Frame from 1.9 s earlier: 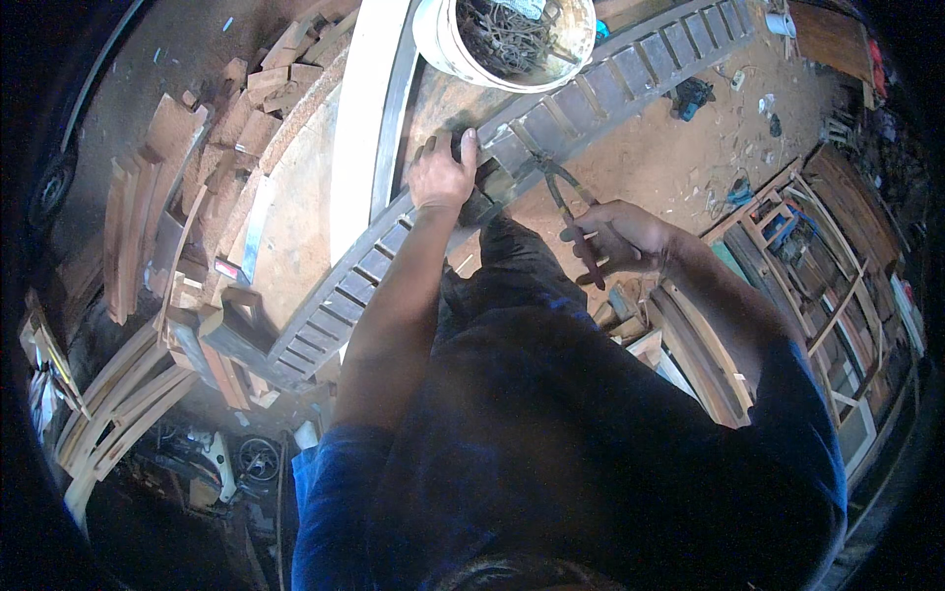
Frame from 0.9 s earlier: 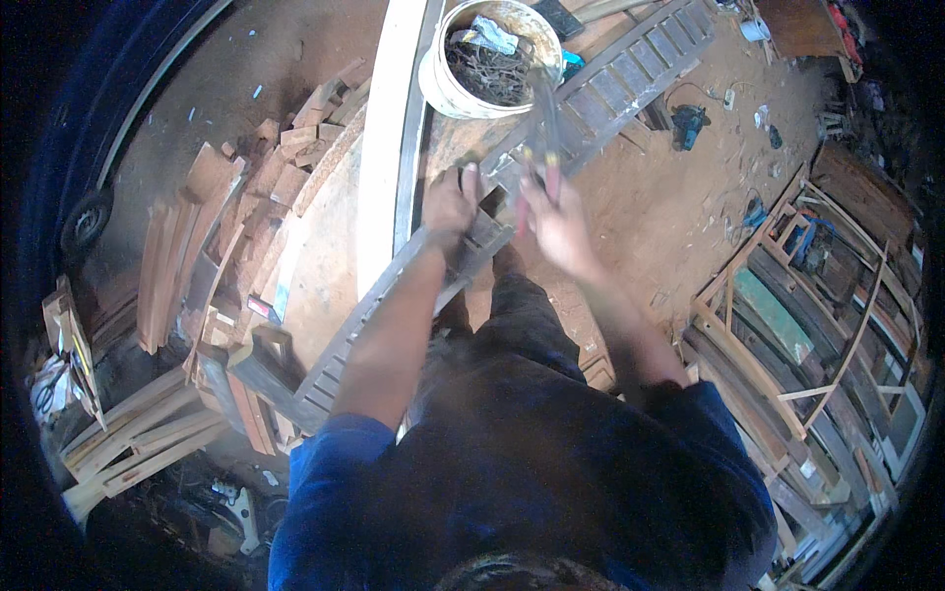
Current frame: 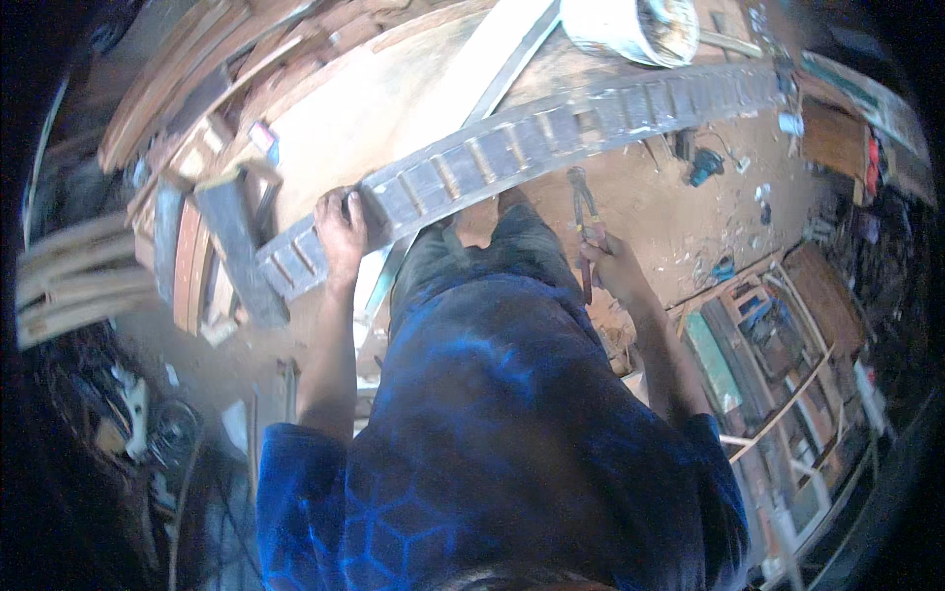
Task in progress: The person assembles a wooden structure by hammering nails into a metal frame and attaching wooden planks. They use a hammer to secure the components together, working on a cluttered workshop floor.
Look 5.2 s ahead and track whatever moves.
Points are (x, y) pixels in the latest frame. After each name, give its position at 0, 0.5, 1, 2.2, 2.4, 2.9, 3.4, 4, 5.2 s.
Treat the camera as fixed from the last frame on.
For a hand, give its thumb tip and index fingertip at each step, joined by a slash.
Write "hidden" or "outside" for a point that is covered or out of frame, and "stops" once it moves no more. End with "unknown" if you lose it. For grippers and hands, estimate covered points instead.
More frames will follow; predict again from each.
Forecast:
long grey slotted wooden plank: (554, 131) (516, 149) (493, 160) (437, 199) (441, 194) (439, 196) (447, 198) (462, 175) (453, 181)
red-handled pincers: (586, 222) (529, 221) (457, 225) (392, 204) (386, 208) (384, 217) (396, 207) (561, 138) (366, 210)
left hand: (355, 197)/(349, 192) (334, 262)/(333, 257) (381, 225)/(405, 228) (302, 243)/(317, 249) (304, 241)/(317, 246) (303, 244)/(315, 250) (301, 244)/(315, 250) (305, 247)/(311, 258) (318, 241)/(325, 241)
right hand: (584, 241)/(579, 241) (542, 251)/(539, 233) (489, 235)/(466, 211) (404, 201)/(392, 181) (397, 206)/(378, 183) (398, 215)/(376, 190) (409, 204)/(404, 185) (583, 159)/(566, 139) (384, 205)/(364, 186)

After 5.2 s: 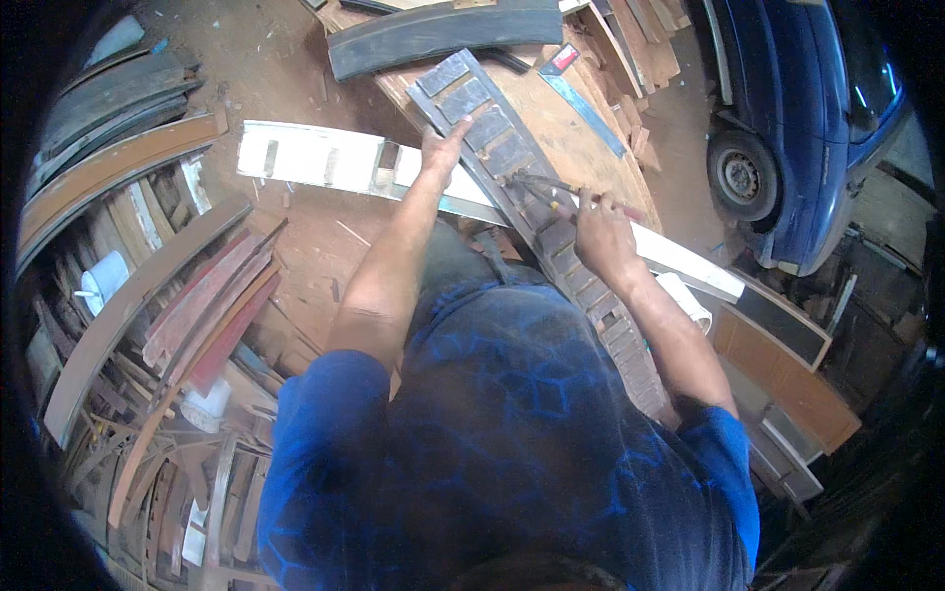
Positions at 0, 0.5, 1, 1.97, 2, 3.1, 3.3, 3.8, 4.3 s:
long grey slotted wooden plank: (561, 248) (561, 255) (560, 243) (591, 274) (591, 279) (567, 254) (565, 249) (564, 248) (548, 216)
red-handled pincers: (569, 198) (540, 182) (553, 197) (628, 307) (637, 318) (546, 162) (536, 155) (524, 153) (536, 217)
left hand: (472, 120)/(446, 117) (478, 123)/(452, 122) (479, 124)/(453, 123) (450, 118)/(430, 117) (452, 119)/(432, 118) (479, 136)/(457, 135) (488, 133)/(464, 135) (489, 136)/(462, 138) (486, 142)/(463, 139)
right hand: (587, 220)/(593, 198) (565, 197)/(573, 184) (579, 220)/(587, 209) (614, 317)/(610, 315) (622, 322)/(619, 319) (561, 183)/(574, 156) (559, 170)/(572, 144) (549, 172)/(561, 170) (547, 237)/(563, 222)

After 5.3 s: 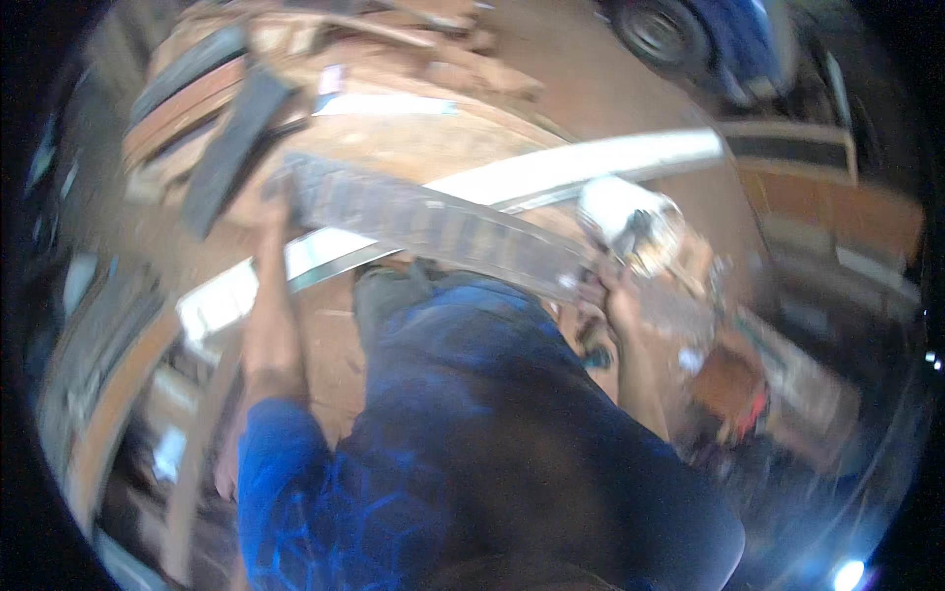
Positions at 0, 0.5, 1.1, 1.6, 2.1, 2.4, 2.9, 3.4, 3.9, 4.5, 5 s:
long grey slotted wooden plank: (517, 251) (502, 248) (512, 242) (503, 243) (510, 257) (503, 249) (517, 255) (517, 255) (517, 255) (488, 236) (487, 236)
red-handled pincers: (617, 266) (418, 196) (370, 180) (424, 197) (416, 203) (423, 203) (401, 211) (397, 228) (406, 214) (356, 152) (397, 134)
left hand: (330, 169)/(326, 171) (366, 172)/(370, 170) (378, 167)/(382, 169) (376, 171)/(376, 172) (372, 172)/(373, 172) (360, 174)/(358, 184) (418, 206)/(421, 223) (397, 192)/(418, 210) (398, 192)/(397, 211) (376, 184)/(366, 192) (406, 194)/(364, 196)
right hand: (627, 288)/(640, 280) (446, 214)/(436, 184) (383, 188)/(399, 179) (435, 211)/(437, 194) (425, 230)/(437, 234) (434, 220)/(448, 218) (410, 240)/(418, 238) (380, 228)/(388, 250) (408, 233)/(412, 239) (359, 131)/(360, 126) (397, 129)/(404, 125)

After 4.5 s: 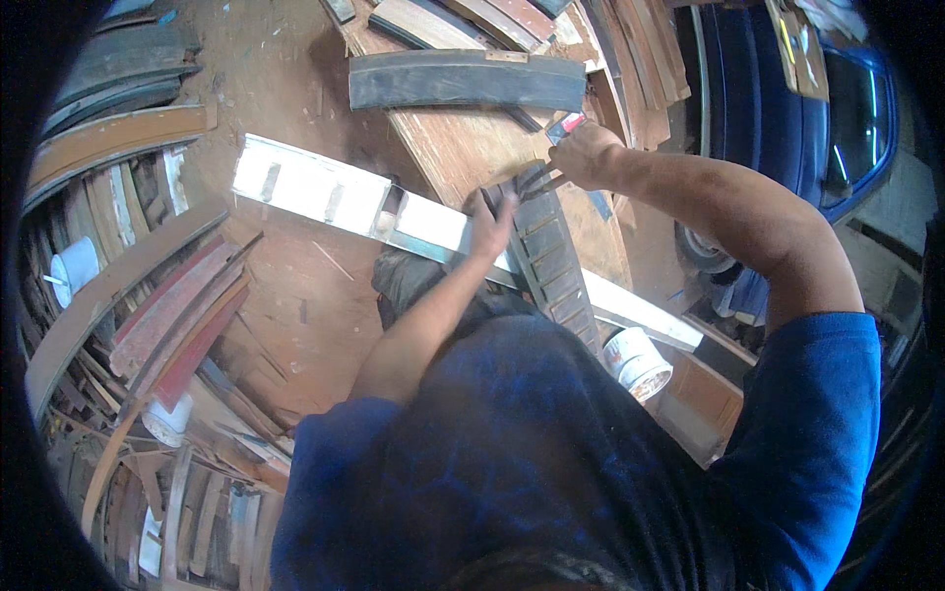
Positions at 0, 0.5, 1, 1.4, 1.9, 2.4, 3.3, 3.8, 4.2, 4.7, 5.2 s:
long grey slotted wooden plank: (569, 307) (570, 308) (572, 318) (587, 362) (585, 350) (577, 347) (577, 347) (577, 347) (577, 347) (577, 347) (589, 340)
red-handled pincers: (549, 176) (578, 187) (607, 298) (626, 388) (617, 361) (562, 272) (568, 234) (550, 291) (537, 292) (533, 282) (533, 250)
left hand: (513, 199)/(477, 185) (529, 228)/(481, 192) (519, 219)/(487, 181) (487, 226)/(462, 192) (535, 276)/(516, 260) (552, 253)/(562, 263) (569, 194)/(575, 222) (568, 260)/(557, 274) (559, 258)/(544, 283) (554, 252)/(534, 278) (544, 179)/(516, 163)
right hand: (578, 171)/(571, 159) (588, 189)/(586, 185) (615, 336)/(615, 320) (610, 386)/(603, 381) (598, 380)/(602, 360) (574, 302)/(587, 274) (568, 257)/(570, 267) (560, 307)/(547, 307) (555, 290)/(534, 296) (542, 282)/(527, 290) (520, 248)/(515, 257)

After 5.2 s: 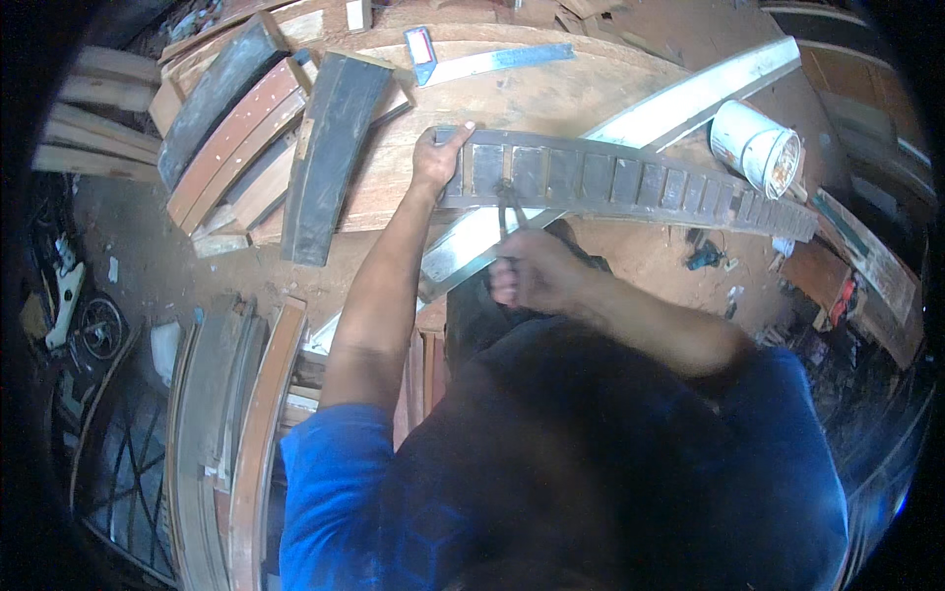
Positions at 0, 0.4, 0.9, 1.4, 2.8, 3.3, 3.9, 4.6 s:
long grey slotted wooden plank: (679, 191) (682, 199) (685, 197) (679, 191) (695, 192) (760, 231) (765, 228) (746, 227)
red-handled pincers: (511, 229) (477, 240) (482, 237) (499, 247) (649, 232) (767, 199) (746, 161) (746, 166)
left hand: (469, 125)/(446, 130) (475, 125)/(455, 133) (467, 124)/(444, 132) (455, 122)/(439, 131) (454, 129)/(440, 133) (390, 182)/(384, 182) (662, 198)/(651, 169) (658, 240)/(684, 183)
right hand: (496, 247)/(501, 255) (441, 265)/(444, 256) (450, 248)/(444, 259) (476, 263)/(472, 272) (622, 244)/(609, 256) (764, 184)/(753, 183) (731, 186)/(732, 173) (742, 226)/(715, 203)

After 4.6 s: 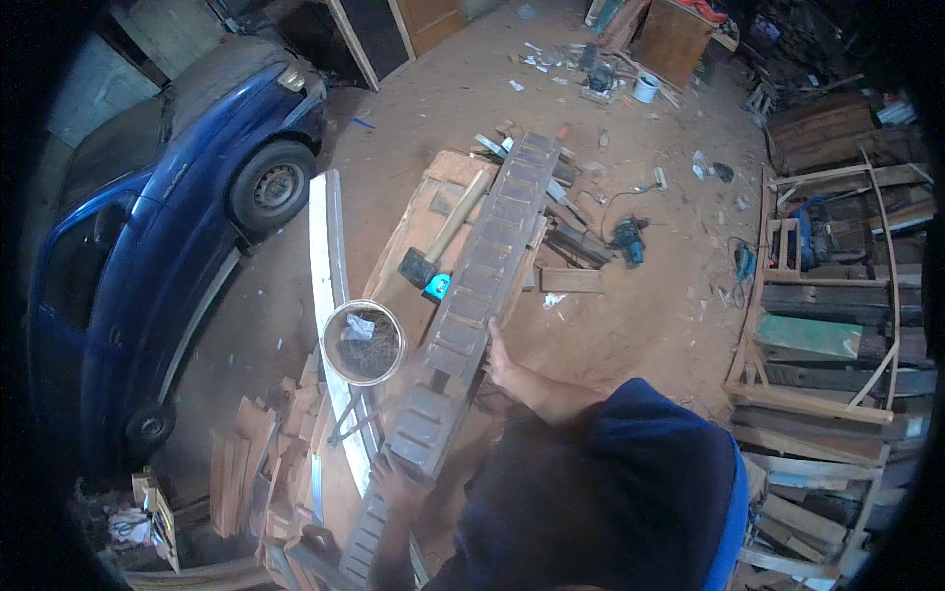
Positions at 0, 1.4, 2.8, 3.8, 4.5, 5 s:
long grey slotted wooden plank: (443, 381) (472, 193) (480, 100) (471, 141) hidden hidden
red-handled pincers: (354, 418) (354, 418) hidden hidden (356, 411) (332, 466)
left hand: (432, 480)/(384, 450) (388, 429)/(353, 436) (414, 146)/(414, 153) (447, 267)/(444, 279) (346, 404)/(350, 436) (347, 470)/(337, 463)
right hand: (494, 320)/(479, 333) (484, 168)/(469, 173) (579, 159)/(572, 162) (489, 143)/(488, 144) (386, 331)/(390, 326) (410, 319)/(418, 307)

